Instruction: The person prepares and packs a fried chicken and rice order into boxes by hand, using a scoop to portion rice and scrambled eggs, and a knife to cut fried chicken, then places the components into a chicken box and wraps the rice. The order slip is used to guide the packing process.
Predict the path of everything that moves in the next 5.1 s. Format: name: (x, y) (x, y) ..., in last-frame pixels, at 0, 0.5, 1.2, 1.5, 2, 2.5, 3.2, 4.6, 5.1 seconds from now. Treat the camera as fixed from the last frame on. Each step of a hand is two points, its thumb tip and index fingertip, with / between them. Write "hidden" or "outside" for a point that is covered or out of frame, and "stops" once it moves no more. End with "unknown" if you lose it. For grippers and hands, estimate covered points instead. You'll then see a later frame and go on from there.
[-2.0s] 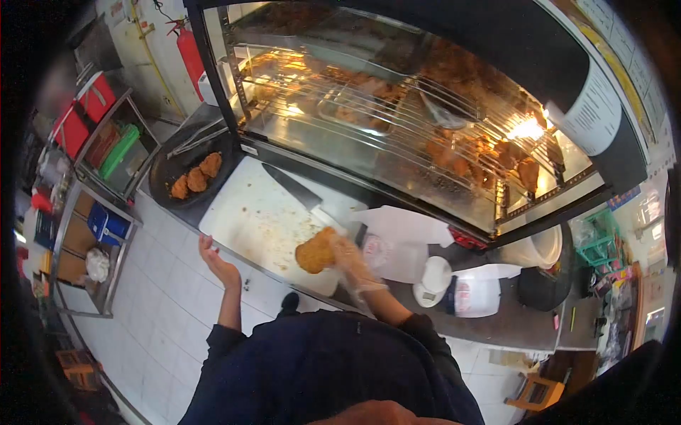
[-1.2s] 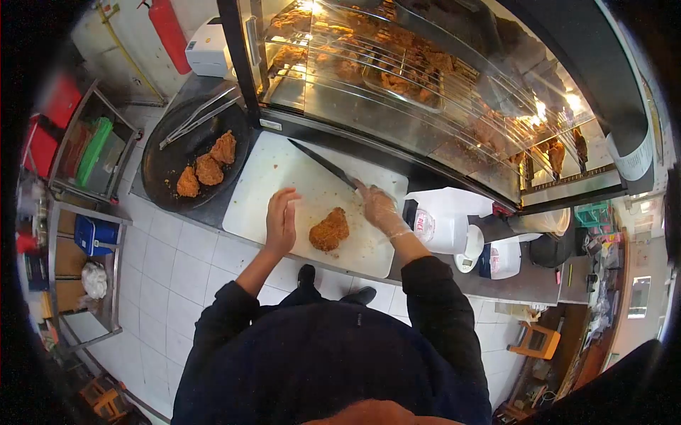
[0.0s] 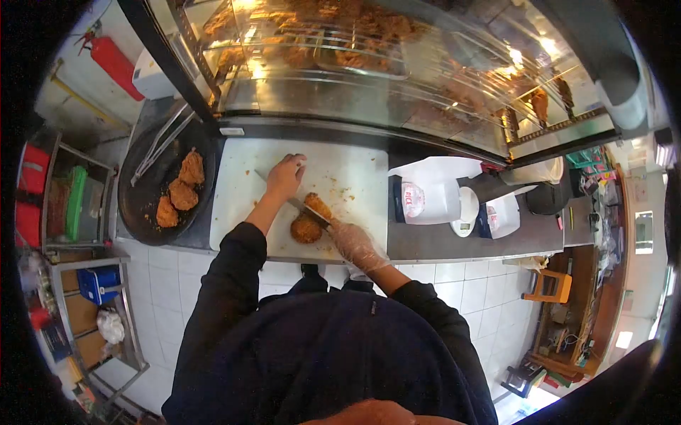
white-handled chef's knife: (305, 209) (295, 205) (298, 217) (286, 202) (284, 216) (277, 205) (304, 202) (321, 171) (341, 183)
left hand: (303, 169)/(304, 161) (291, 161)/(289, 151) (294, 175)/(294, 165) (288, 159)/(286, 148) (285, 172)/(284, 162) (274, 157)/(273, 149) (297, 162)/(296, 156) (233, 179)/(228, 168) (212, 219)/(207, 213)
right hand: (330, 232)/(335, 228) (319, 226)/(323, 222) (316, 243)/(320, 241) (312, 230)/(315, 223) (307, 246)/(308, 240) (303, 230)/(308, 228) (337, 222)/(337, 217) (346, 193)/(345, 180) (287, 222)/(299, 202)

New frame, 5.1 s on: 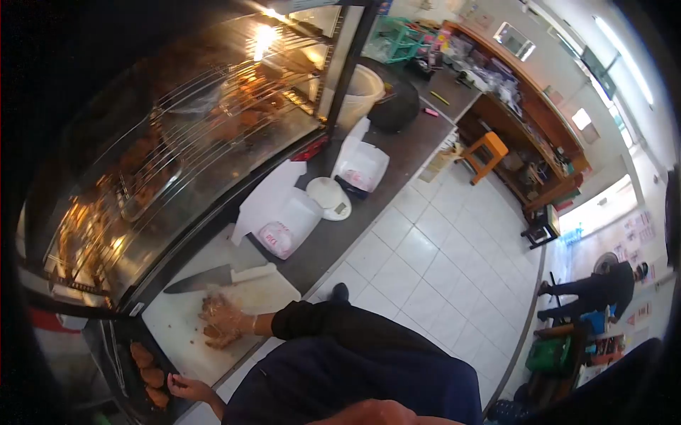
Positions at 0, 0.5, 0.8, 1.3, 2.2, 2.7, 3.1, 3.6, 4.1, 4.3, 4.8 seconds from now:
breaded fried chicken cutlet: (216, 324) (212, 325) (215, 323) (214, 269) (296, 217) stops
breaded fried chicken cutlet: hidden hidden hidden hidden hidden hidden hidden (261, 135) (230, 319) (222, 317) (222, 317)
white-handled chef's knife: (221, 276) (221, 276) (221, 276) (221, 276) (221, 276) (221, 276) (221, 276) (221, 276) (221, 276) (221, 276) (208, 280)
right hand: (212, 338)/(207, 318) (211, 343)/(210, 335) (215, 345)/(215, 337) (212, 283)/(208, 272) (302, 13)/(300, 6) (279, 25)/(279, 18) (278, 15)/(279, 6) (281, 118)/(271, 107) (232, 325)/(219, 324) (210, 328)/(192, 316) (247, 289)/(232, 276)

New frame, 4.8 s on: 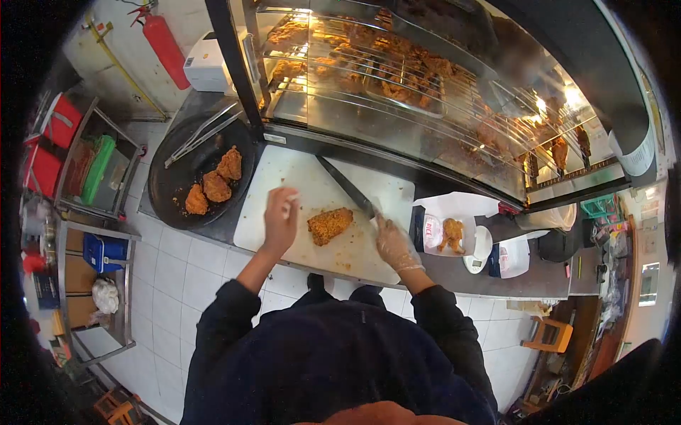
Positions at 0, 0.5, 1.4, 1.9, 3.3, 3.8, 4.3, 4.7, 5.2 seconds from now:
white-handled chef's knife: (356, 194) (330, 217) (321, 213) (313, 221) (304, 224) (302, 227) (300, 229) (304, 228) (315, 226)
left hand: (294, 202)/(294, 195) (339, 181)/(340, 171) (326, 172)/(321, 165) (311, 183)/(307, 178) (301, 182)/(296, 178) (296, 183)/(293, 180) (297, 184)/(293, 183) (299, 189)/(296, 188) (312, 190)/(309, 190)
right hand: (380, 236)/(381, 216) (343, 245)/(349, 242) (334, 232)/(335, 229) (338, 240)/(341, 238) (328, 240)/(329, 237) (325, 242)/(326, 240) (325, 245)/(327, 241) (331, 246)/(331, 245) (343, 243)/(345, 239)

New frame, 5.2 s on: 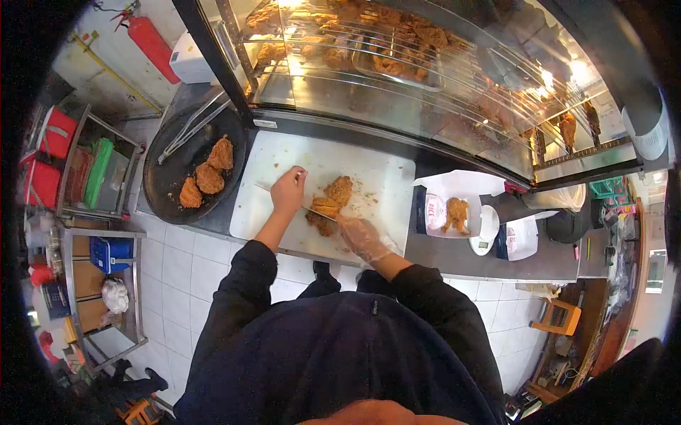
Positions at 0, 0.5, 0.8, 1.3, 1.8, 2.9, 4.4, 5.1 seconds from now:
white-handled chef's knife: (313, 210) (308, 204) (303, 203) (307, 205) (327, 188) (331, 178) (353, 155) (355, 163)
left hand: (305, 174)/(302, 174) (304, 167)/(299, 162) (298, 169)/(293, 164) (301, 172)/(296, 168) (321, 150)/(316, 143) (321, 138)/(316, 136) (243, 185)/(238, 182) (223, 242)/(222, 239)
right hand: (341, 228)/(343, 223) (335, 219)/(341, 221) (327, 220)/(329, 223) (334, 223)/(340, 223) (357, 210)/(359, 207) (359, 187)/(365, 185) (354, 166)/(360, 154) (318, 234)/(320, 201)

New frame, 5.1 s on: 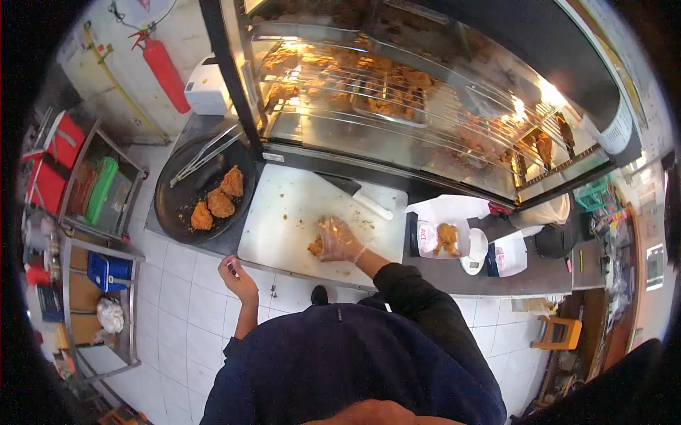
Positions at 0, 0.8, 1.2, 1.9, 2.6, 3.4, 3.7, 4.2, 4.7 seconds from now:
breaded fried chicken cutlet: (321, 241) (519, 234) (510, 256) stops
sliding glass warmer door: (325, 85) (325, 85) (325, 85) (337, 87) (330, 82) (449, 125) (503, 144) stops
left hand: (233, 260)/(233, 257) (269, 239)/(265, 235) (321, 224)/(310, 219) (311, 92)/(299, 82) (297, 82)/(274, 81) (456, 127)/(440, 118) (530, 176)/(519, 156) (442, 228)/(440, 225) (338, 193)/(333, 196)
right hand: (321, 257)/(323, 227) (522, 233)/(526, 229) (528, 252)/(529, 247) (516, 249)/(515, 247) (553, 280)/(553, 280) (566, 252)/(563, 247) (584, 239)/(568, 224) (495, 238)/(469, 238) (437, 245)/(418, 238)

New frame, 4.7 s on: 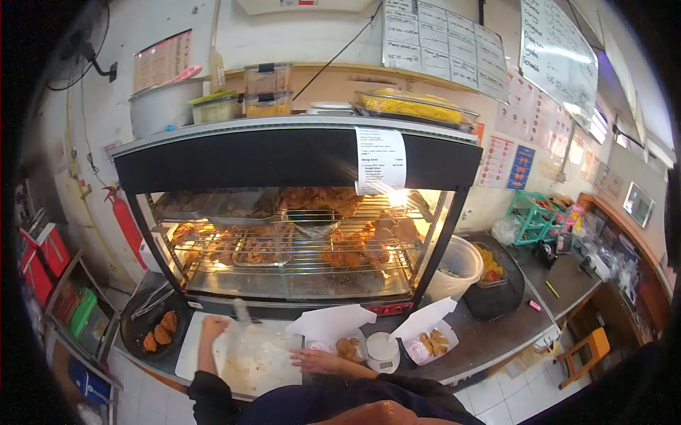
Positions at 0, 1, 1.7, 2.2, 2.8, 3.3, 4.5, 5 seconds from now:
printed paper order slip: (380, 160) (363, 319) (410, 354) (400, 336) (391, 339) (383, 346) (300, 336) (342, 334)
small green sauce packets: hidden hidden hidden (460, 246) (438, 328) (424, 349) hidden (439, 346)
left hand: (227, 323)/(225, 326) (332, 324)/(331, 313) (329, 418)/(317, 413) (322, 382)/(310, 374) (316, 382)/(309, 372) (309, 387)/(300, 379) (287, 363)/(281, 354) (321, 352)/(314, 345)
right hand: (302, 351)/(291, 349) (426, 295)/(424, 292) (439, 267)/(438, 264) (463, 241)/(461, 242) (446, 320)/(441, 320) (430, 344)/(428, 344) (398, 325)/(396, 320) (467, 336)/(467, 332)

